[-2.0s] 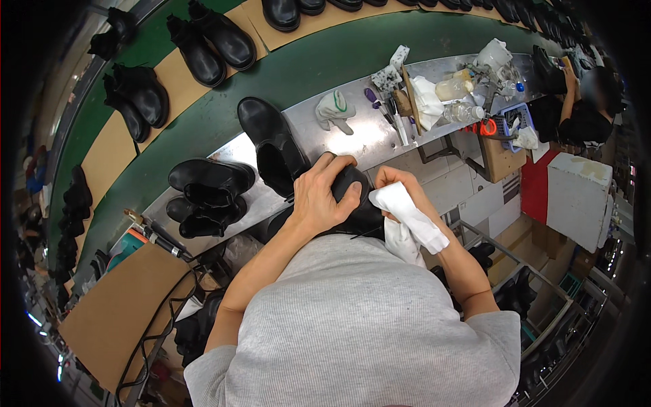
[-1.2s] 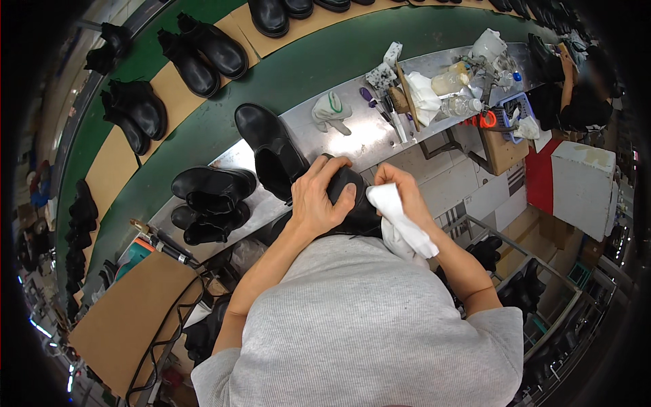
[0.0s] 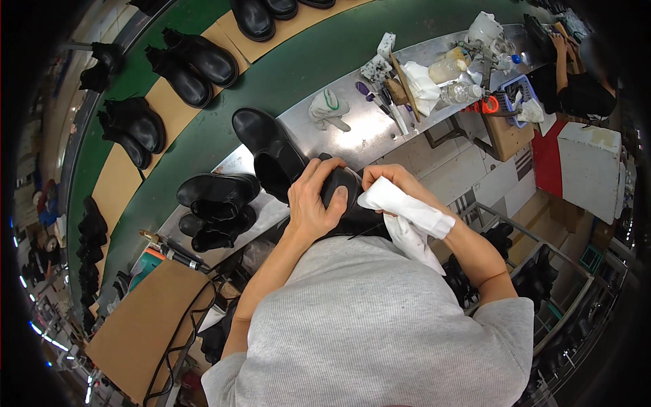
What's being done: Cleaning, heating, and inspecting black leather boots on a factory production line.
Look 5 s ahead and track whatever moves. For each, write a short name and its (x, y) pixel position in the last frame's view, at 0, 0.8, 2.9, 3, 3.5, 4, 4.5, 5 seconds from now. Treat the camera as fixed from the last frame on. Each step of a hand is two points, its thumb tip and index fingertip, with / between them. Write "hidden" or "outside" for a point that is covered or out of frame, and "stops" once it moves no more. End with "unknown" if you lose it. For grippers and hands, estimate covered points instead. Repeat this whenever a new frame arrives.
black leather ankle boot: (347, 196) (348, 196) (346, 197) (346, 197) (346, 196) (354, 199) (344, 160) (348, 92)
stained white cloth: (406, 216) (405, 218) (406, 217) (406, 214) (411, 212) (416, 209) (396, 95) (405, 96)
left hand: (346, 190)/(342, 167) (346, 192)/(343, 167) (344, 194)/(339, 168) (345, 194)/(339, 168) (345, 192)/(340, 166) (339, 190)/(333, 166) (290, 182)/(298, 150) (219, 223)/(193, 227)

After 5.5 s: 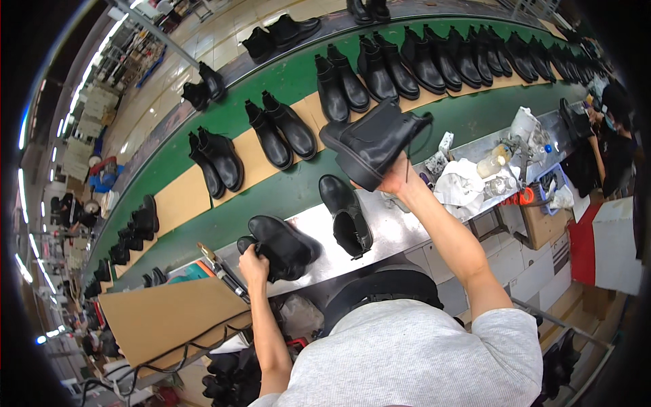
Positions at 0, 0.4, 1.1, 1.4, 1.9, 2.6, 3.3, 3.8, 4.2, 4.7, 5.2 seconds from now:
black leather ankle boot: (371, 142) (349, 163) (299, 153) (308, 144) (299, 146) (298, 147) (308, 146) (308, 149) (312, 148) (312, 147) (335, 151)
stained white cloth: (460, 187) (460, 187) (445, 199) (415, 202) stops
white cloth: (468, 179) (468, 179) (468, 179) (465, 173) (468, 175) (482, 203) (492, 190) (496, 171) (507, 160) (482, 183) (384, 188)
plastic bottle of cream-colored liquid: (490, 165) (490, 165) (490, 165) (490, 165) (490, 165) (490, 165) (490, 165) (514, 144) (529, 128) (481, 164) (482, 162)
left hand: (258, 257)/(255, 245) (255, 228)/(250, 216) (275, 170)/(307, 165) (281, 162)/(314, 159) (278, 168)/(305, 162) (276, 162)/(303, 158) (284, 161)/(313, 160) (284, 164)/(312, 162) (287, 162)/(315, 160) (287, 162)/(316, 157) (311, 157)/(340, 158)
right hand: (382, 133)/(357, 138) (367, 137)/(335, 153) (418, 181)/(415, 175) (472, 174)/(469, 172) (474, 178)/(474, 174) (477, 209)/(481, 202) (498, 173)/(497, 170) (479, 171)/(495, 156) (498, 158)/(514, 144) (491, 153)/(480, 153) (358, 173)/(366, 163)

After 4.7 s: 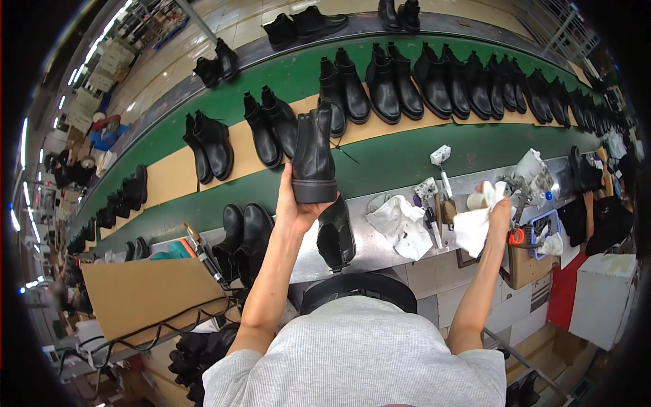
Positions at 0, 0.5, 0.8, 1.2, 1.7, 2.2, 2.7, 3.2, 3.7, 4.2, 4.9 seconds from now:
black leather ankle boot: (313, 155) (333, 165) (322, 166) (317, 166) (268, 220) (296, 240) (294, 240) (286, 247) (282, 230) (294, 211) (268, 233)
black leather ankle boot: (335, 234) (335, 234) (335, 234) (335, 234) (335, 234) (335, 234) (335, 234) (336, 225) (338, 217) (332, 202) (338, 207)
white cloth: (475, 224) (376, 223) (365, 217) (344, 197) (449, 200) (459, 209) stops
small hammer with white-wrapped head: (444, 172) (444, 172) (444, 172) (444, 172) (444, 172) (446, 158) (452, 187) stops
left hand: (285, 165)/(316, 164) (310, 167)/(339, 172) (299, 166)/(326, 168) (292, 172)/(320, 167) (249, 236)/(274, 219) (286, 229)/(297, 235) (295, 226)/(271, 222) (277, 225)/(260, 223) (291, 217)/(272, 204) (298, 201)/(294, 200) (252, 205)/(283, 197)
right hand: (491, 191)/(480, 189) (353, 191)/(363, 183) (346, 193)/(360, 183) (335, 187)/(352, 180) (450, 182)/(455, 174) (445, 168)/(449, 173) (461, 205)/(470, 202) (322, 218)/(353, 185) (336, 196)/(341, 177) (329, 183)/(334, 164) (355, 170)/(326, 180)

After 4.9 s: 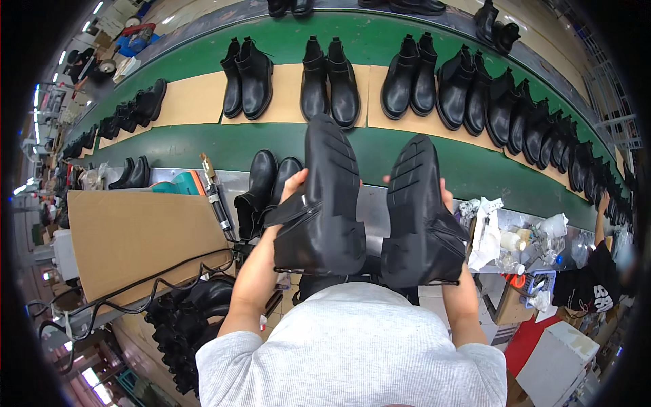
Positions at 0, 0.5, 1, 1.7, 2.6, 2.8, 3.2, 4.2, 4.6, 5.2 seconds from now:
black leather ankle boot: (323, 209) (339, 192) (270, 125) (172, 99) stops
black leather ankle boot: (420, 214) (375, 207) (304, 151) (190, 97) stops
black leather ankle boot: (255, 80) (255, 80) (255, 80) (255, 80) (257, 86) (260, 56) (318, 202) (346, 209) (361, 196) (334, 161)
black leather ankle boot: (232, 81) (232, 81) (232, 81) (232, 81) (233, 98) (269, 81) (351, 197) (383, 200) (389, 170) (359, 192)
left hand: (310, 167)/(345, 170) (351, 215)/(335, 210) (257, 167)/(248, 172) (170, 104)/(167, 103) (237, 72)/(239, 71) (239, 90)/(243, 84) (336, 245)/(339, 240) (323, 209)/(337, 220) (334, 192)/(322, 186) (308, 178)/(336, 188)
right hand: (440, 177)/(401, 171) (390, 208)/(395, 202) (371, 196)/(375, 175) (313, 229)/(331, 203) (350, 224)/(350, 223) (388, 185)/(385, 183) (365, 216)/(365, 199) (396, 191)/(393, 195) (407, 201)/(387, 206) (415, 184)/(391, 184)

